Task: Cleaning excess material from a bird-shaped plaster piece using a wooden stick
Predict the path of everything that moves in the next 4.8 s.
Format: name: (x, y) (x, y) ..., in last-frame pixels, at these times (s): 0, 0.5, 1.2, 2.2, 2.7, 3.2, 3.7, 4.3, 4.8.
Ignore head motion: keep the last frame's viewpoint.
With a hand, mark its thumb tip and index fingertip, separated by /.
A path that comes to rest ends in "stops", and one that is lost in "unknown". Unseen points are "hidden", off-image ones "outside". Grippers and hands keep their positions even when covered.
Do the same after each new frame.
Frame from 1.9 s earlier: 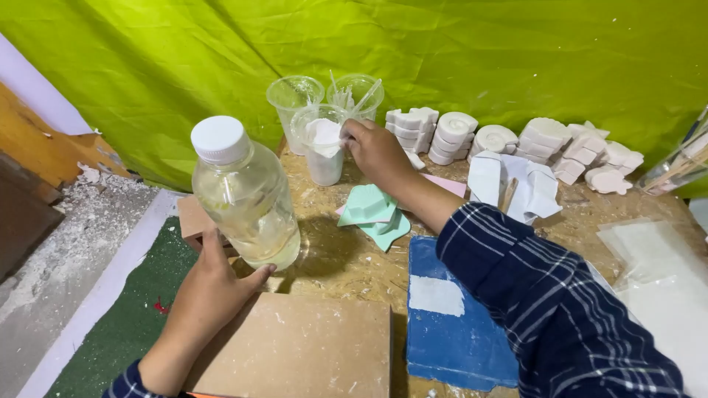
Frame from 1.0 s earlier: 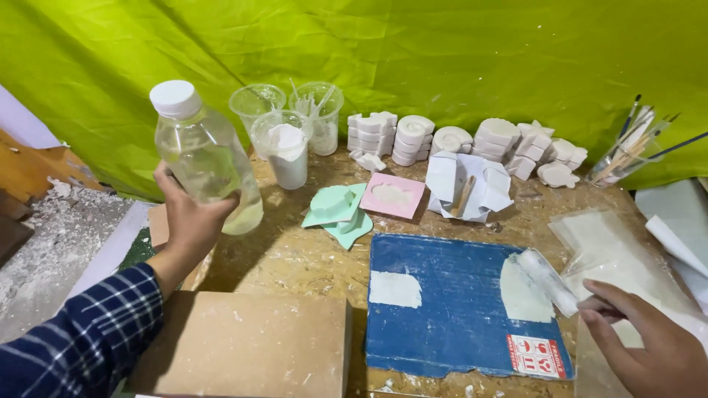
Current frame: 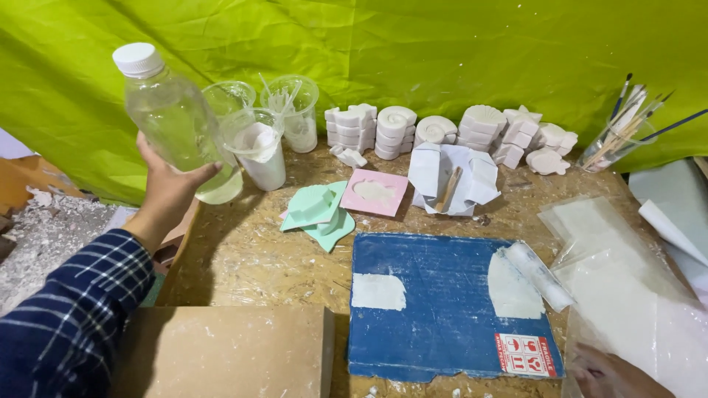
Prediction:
brown cardboard box: (227, 354) (227, 354) (224, 351) (196, 289) stops
mint green silicone molds: (317, 213) (317, 213) (317, 213) (317, 213) (317, 213) (317, 213) (317, 213) (330, 203) (328, 181)
left hand: (219, 164)/(139, 127) (120, 231)/(111, 217) outside/(173, 325) (181, 345)/(118, 321) (228, 189)/(193, 147) (234, 186)/(193, 149) (204, 188)/(159, 164) (323, 227)/(317, 188) (322, 207)/(314, 163)
right hand: (570, 368)/(572, 346) (603, 382)/(593, 368) outside/(592, 377) (581, 397)/(582, 377) outside/(601, 392) outside/(581, 395) outside/(597, 393) outside outside

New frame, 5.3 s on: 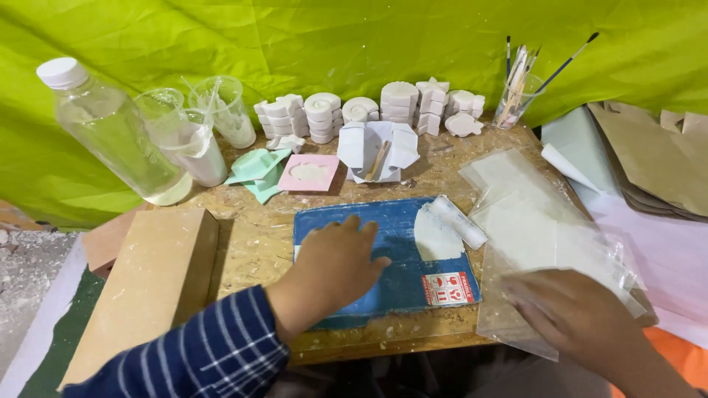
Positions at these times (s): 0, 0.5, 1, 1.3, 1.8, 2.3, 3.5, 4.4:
white paper-lined bowl: (377, 150) (377, 150) (375, 156) (385, 190) (404, 257) (394, 267) (381, 263) (358, 271)
bird-shaped white plaster piece: hidden (460, 100) (460, 100) (460, 100) (460, 100) (464, 101) (442, 135) (333, 186)
left hand: (389, 259)/(372, 227) (334, 182)/(339, 171) (310, 178)/(318, 169) (293, 171)/(299, 161) (377, 229)/(387, 215) (387, 245)/(375, 249) (374, 226)/(379, 208) (312, 180)/(333, 181)
right hand: (519, 306)/(506, 283) (401, 174)/(395, 151) (402, 148)/(410, 132) (420, 175)/(419, 150) (431, 209)/(426, 175) (464, 108)/(467, 86) (451, 131)/(447, 112) (374, 272)/(373, 266)

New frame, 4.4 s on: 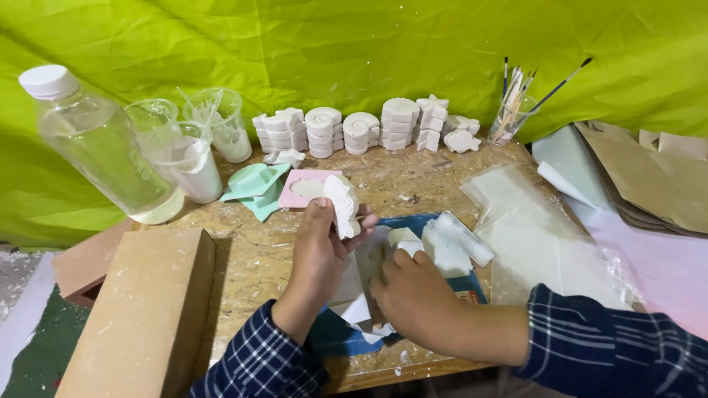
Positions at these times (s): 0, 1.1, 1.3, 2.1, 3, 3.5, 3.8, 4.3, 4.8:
white paper-lined bowl: (365, 293) (406, 282) (399, 270) (402, 277) stops
flat wooden stick: hidden (420, 223) (431, 224) (416, 186) (415, 178) (418, 176) (419, 177) (419, 177) (413, 186)
bird-shaped white plaster piece: (342, 206) (406, 269) (376, 255) (375, 226) (395, 240) (399, 243) (400, 244) (395, 237) (391, 234)
left hand: (319, 200)/(340, 201) (399, 261)/(389, 262) (366, 250)/(361, 251) (378, 233)/(384, 222) (403, 268)/(392, 211) (419, 280)/(396, 209) (419, 284)/(396, 211) (413, 275)/(387, 207) (411, 271)/(379, 204)
right hand: (383, 294)/(380, 287) (442, 254)/(420, 257) (458, 252)/(440, 259) (427, 227)/(425, 213) (432, 234)/(426, 221) (432, 235)/(428, 222) (432, 238)/(426, 224) (430, 238)/(425, 226) (421, 248)/(418, 234)

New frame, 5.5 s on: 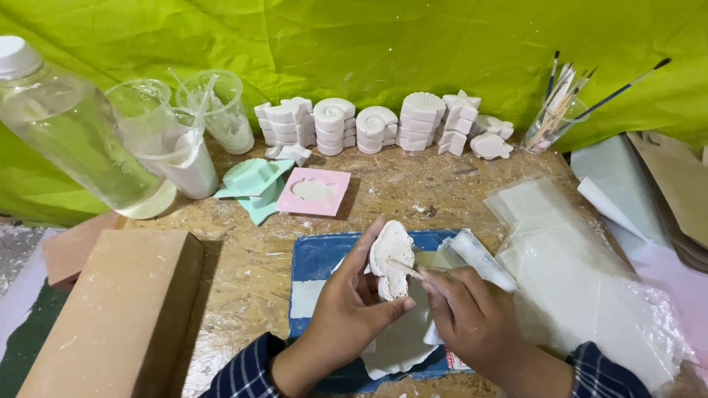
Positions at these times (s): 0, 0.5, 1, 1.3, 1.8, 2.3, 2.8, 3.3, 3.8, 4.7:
flat wooden stick: (406, 269) (412, 261) (406, 270) (408, 276) (409, 282) (409, 277) (403, 281) (406, 271) (417, 259) (427, 254)
bird-shaped white plaster piece: (392, 259) (395, 262) (393, 258) (394, 259) (397, 261) (391, 258) (381, 248) (388, 249) (395, 259) (406, 277)
left hand: (415, 304)/(381, 218) (416, 308)/(382, 222) (414, 306)/(380, 218) (419, 318)/(380, 219) (388, 289)/(391, 224) (381, 284)/(377, 220) (373, 276)/(363, 212) (382, 276)/(372, 215) (387, 284)/(381, 226) (392, 297)/(401, 237)
right hand: (431, 285)/(425, 271) (433, 281)/(434, 265) (428, 282)/(427, 268) (430, 288)/(430, 275) (432, 293)/(433, 281) (430, 291)/(432, 277) (425, 296)/(425, 279) (426, 290)/(428, 275) (440, 274)/(441, 260) (449, 270)/(450, 256)

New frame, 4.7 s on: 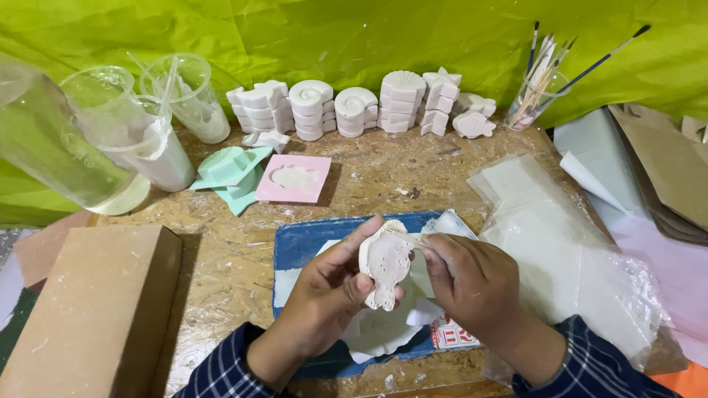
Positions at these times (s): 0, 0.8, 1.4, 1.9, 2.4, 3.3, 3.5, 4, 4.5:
flat wooden stick: (407, 238) (408, 240) (400, 252) (387, 265) (402, 241) (387, 260) stops
bird-shaped white plaster piece: (385, 262) (383, 263) (377, 254) (374, 250) (378, 252) (354, 235) (358, 238) (348, 235) (350, 239)
left hand: (370, 283)/(380, 222) (366, 285)/(378, 224) (366, 278)/(370, 215) (361, 271)/(364, 214) (367, 275)/(372, 214) (365, 268)/(331, 201) (372, 272)/(335, 206) (364, 265)/(324, 206) (368, 269)/(325, 219)
right hand: (429, 253)/(430, 239) (430, 251)/(430, 240) (424, 261)/(421, 248) (412, 276)/(409, 267) (422, 258)/(423, 247) (405, 278)/(406, 261) (405, 274)/(405, 257) (401, 286)/(401, 266) (402, 284)/(402, 268)

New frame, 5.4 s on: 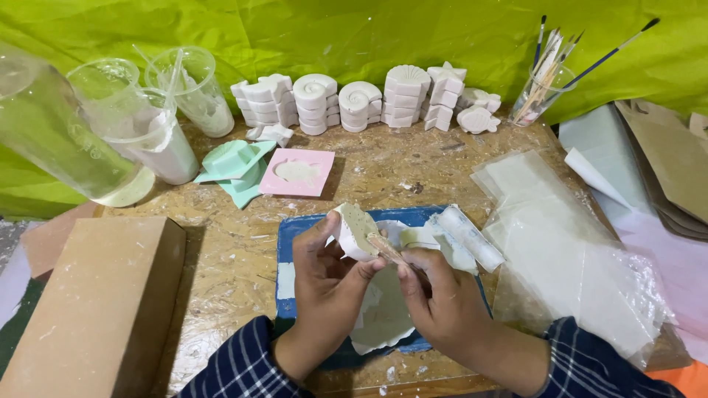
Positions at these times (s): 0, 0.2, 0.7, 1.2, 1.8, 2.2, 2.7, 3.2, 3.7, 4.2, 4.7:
flat wooden stick: (386, 249) (383, 256) (385, 254) (388, 250) (386, 256) (397, 238) (396, 242) (399, 238) (405, 233) (426, 229) (429, 235)
bird-shaped white plaster piece: (357, 232) (343, 228) (350, 231) (358, 231) (357, 230) (375, 240) (379, 243) (384, 249) (389, 254) (396, 284) (386, 240)
left hand: (378, 265)/(336, 221) (365, 258)/(319, 218) (370, 263)/(325, 221) (369, 264)/(332, 210) (365, 264)/(330, 207) (377, 273)/(356, 210) (377, 270)/(362, 210) (379, 279)/(372, 212) (382, 279)/(380, 216) (382, 295)/(399, 228) (375, 258)/(368, 229)
right hand: (403, 277)/(405, 258) (400, 280)/(403, 263) (403, 281)/(404, 261) (408, 271)/(407, 251) (409, 277)/(405, 257) (420, 257)/(418, 241) (419, 264)/(418, 251) (420, 256)/(422, 243) (422, 256)/(422, 241) (424, 257)/(407, 250) (421, 250)/(411, 218)

